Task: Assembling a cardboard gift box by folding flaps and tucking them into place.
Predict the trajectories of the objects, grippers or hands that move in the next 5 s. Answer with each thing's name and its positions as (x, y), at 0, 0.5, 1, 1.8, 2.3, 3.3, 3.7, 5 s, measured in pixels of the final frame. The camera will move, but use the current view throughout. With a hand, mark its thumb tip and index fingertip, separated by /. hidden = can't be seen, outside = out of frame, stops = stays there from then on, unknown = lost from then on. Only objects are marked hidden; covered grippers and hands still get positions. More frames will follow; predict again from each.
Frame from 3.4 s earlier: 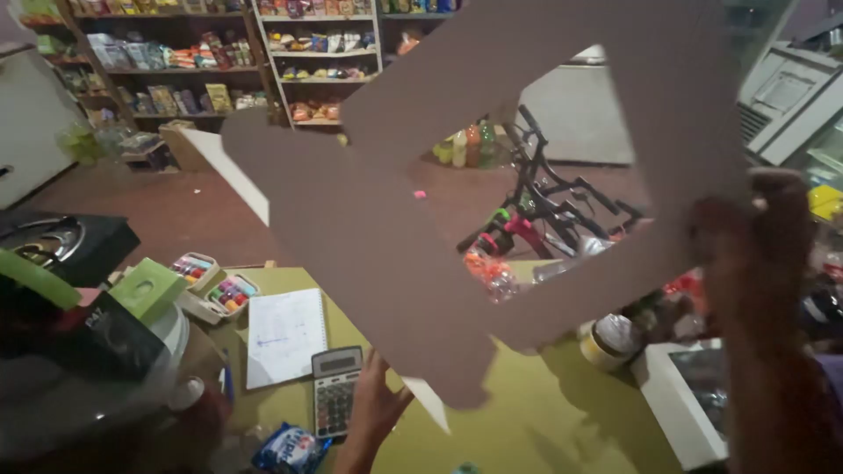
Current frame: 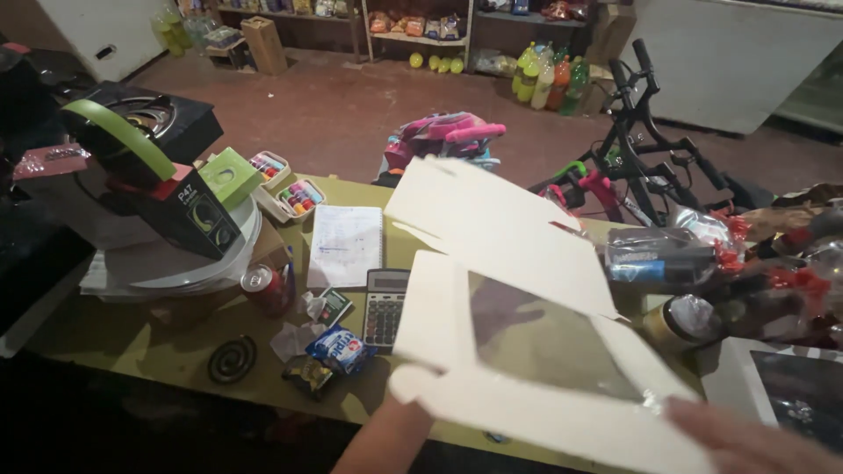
white cardboard gift box blank with window: (527, 309) (534, 328) (548, 295) (527, 307) (526, 307) (526, 303) (525, 308) (533, 306)
left hand: (502, 297)/(502, 275) (506, 295)/(504, 286) (504, 332)/(507, 330) (504, 446)/(494, 410) (521, 449)/(496, 426) (522, 416)/(497, 415) (522, 412)/(502, 412) (472, 408)/(471, 405)

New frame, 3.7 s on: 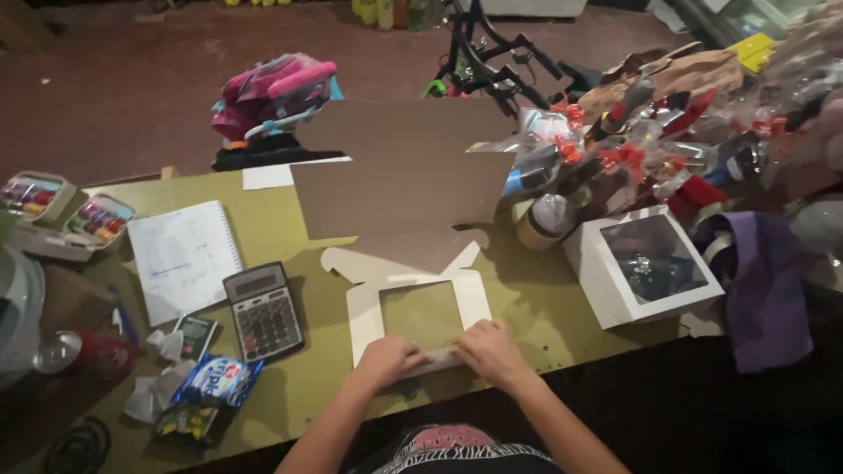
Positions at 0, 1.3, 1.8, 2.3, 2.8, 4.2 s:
white cardboard gift box blank with window: (406, 257) (410, 254) (409, 252) (408, 248) (403, 245) (409, 233)
small teal-handled scissors: (394, 404) (394, 404) (394, 404) (400, 409) (330, 374) (290, 366)
left hand: (430, 358)/(413, 363) (382, 375)/(379, 373) (384, 376)/(377, 374) (386, 403)/(404, 386) (322, 392)/(328, 377) (343, 321)/(305, 302)
right hand: (452, 351)/(456, 344) (462, 356)/(447, 357) (488, 356)/(476, 352) (453, 358)/(443, 350) (456, 351)/(444, 343) (465, 338)/(441, 315)

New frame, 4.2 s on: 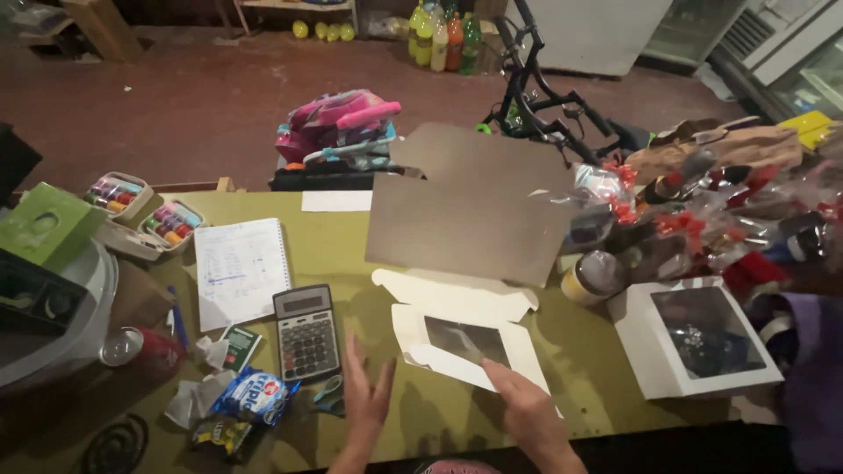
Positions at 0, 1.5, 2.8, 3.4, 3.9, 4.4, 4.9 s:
white cardboard gift box blank with window: (461, 276) (507, 270) (521, 304) (527, 325) (530, 325) (547, 331) (570, 339)
left hand: (391, 357)/(353, 331) (472, 315)/(422, 249) (466, 303)/(463, 285) (461, 298)/(459, 285) (469, 290)/(474, 293) (495, 290)/(473, 319) (518, 305)/(503, 313)
right hand: (508, 391)/(486, 364) (596, 343)/(577, 322) (545, 324)/(539, 311) (535, 337)/(534, 336) (543, 336)/(542, 334) (562, 298)/(567, 266) (559, 271)/(539, 289)

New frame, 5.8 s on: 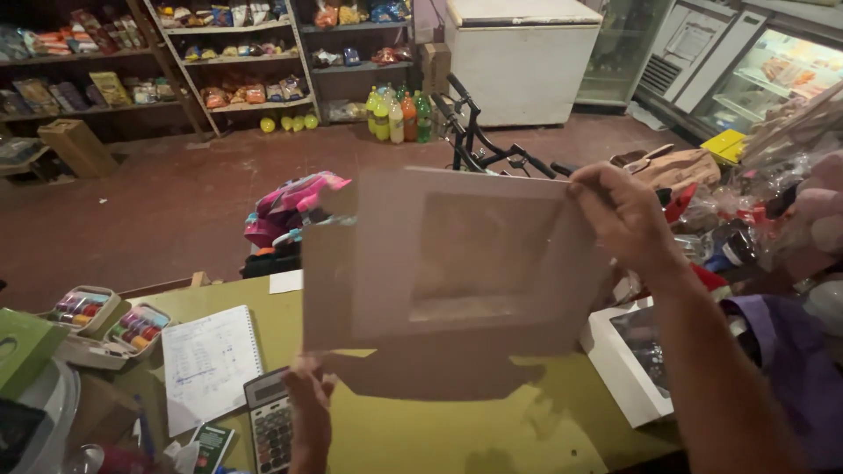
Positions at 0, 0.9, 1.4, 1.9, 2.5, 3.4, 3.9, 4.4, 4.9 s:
white cardboard gift box blank with window: (448, 283) (411, 378) (401, 379) (435, 390) (434, 431) (435, 421) (438, 419) (437, 404) (443, 386)
left hand: (286, 367)/(311, 340) (346, 378)/(349, 373) (338, 378)/(341, 375) (306, 394)/(308, 390) (320, 378)/(316, 374) outside/(454, 461) (457, 473)/(457, 429) (463, 456)/(460, 446) outside/(469, 447)
right hand: (573, 192)/(567, 194) (521, 369)/(517, 368) (488, 427)/(476, 369) (543, 425)/(523, 403) outside outside (483, 463)/(494, 421) (463, 365)/(479, 318) (459, 386)/(470, 363)

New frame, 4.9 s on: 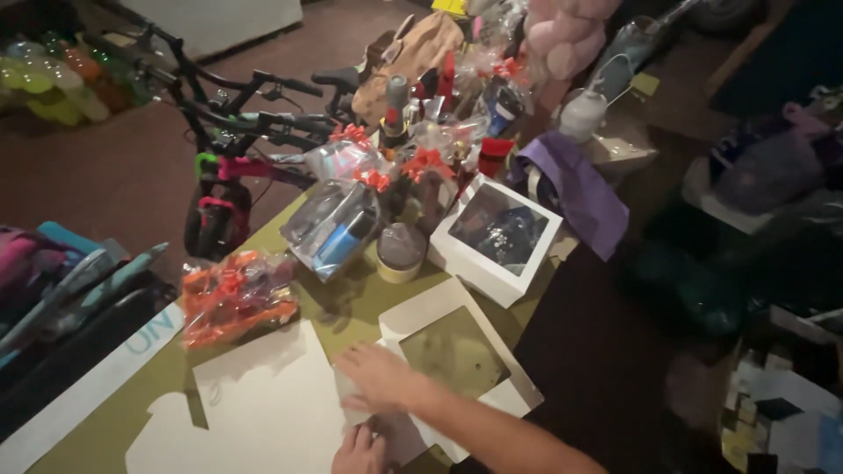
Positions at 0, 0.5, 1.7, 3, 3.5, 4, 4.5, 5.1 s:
white cardboard gift box blank with window: (329, 402) (327, 413) (338, 450) (339, 425) (341, 426) (342, 445) stops
left hand: (396, 465)/(388, 426) (395, 461)/(385, 429) outside outside outside outside outside/(282, 472) outside/(284, 444)
right hand: (344, 401)/(341, 366) (335, 406)/(342, 352) outside outside outside (327, 431)/(301, 403) (259, 413)/(244, 345) (286, 433)/(274, 426)

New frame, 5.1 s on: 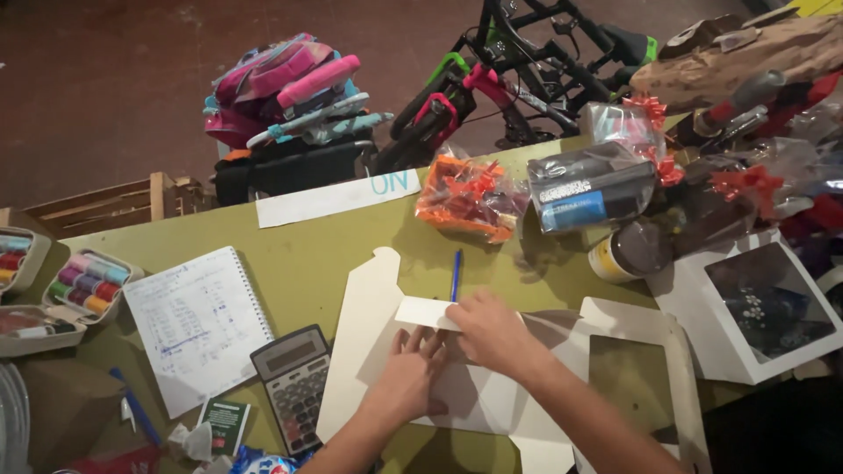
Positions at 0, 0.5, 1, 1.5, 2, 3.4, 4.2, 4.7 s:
white cardboard gift box blank with window: (494, 375) (500, 374) (501, 372) (478, 365) (464, 371) (495, 369) (478, 361) (473, 373)
blue ballpoint pen: (456, 275) (456, 275) (456, 272) (435, 261) (418, 335) (157, 376) stops
left hand: (445, 414)/(449, 340) (440, 408)/(427, 359) (457, 388)/(449, 341) (453, 395)/(446, 343) (442, 379)/(435, 339) (367, 293)/(350, 283) (352, 292)/(361, 277) (325, 297)/(339, 285)
right hand: (462, 334)/(460, 323) (439, 377)/(436, 322) (457, 314)/(456, 295) (446, 272)/(452, 265) (456, 326)/(455, 324) (439, 337)/(442, 326) (399, 314)/(391, 289) (391, 320)/(382, 316)

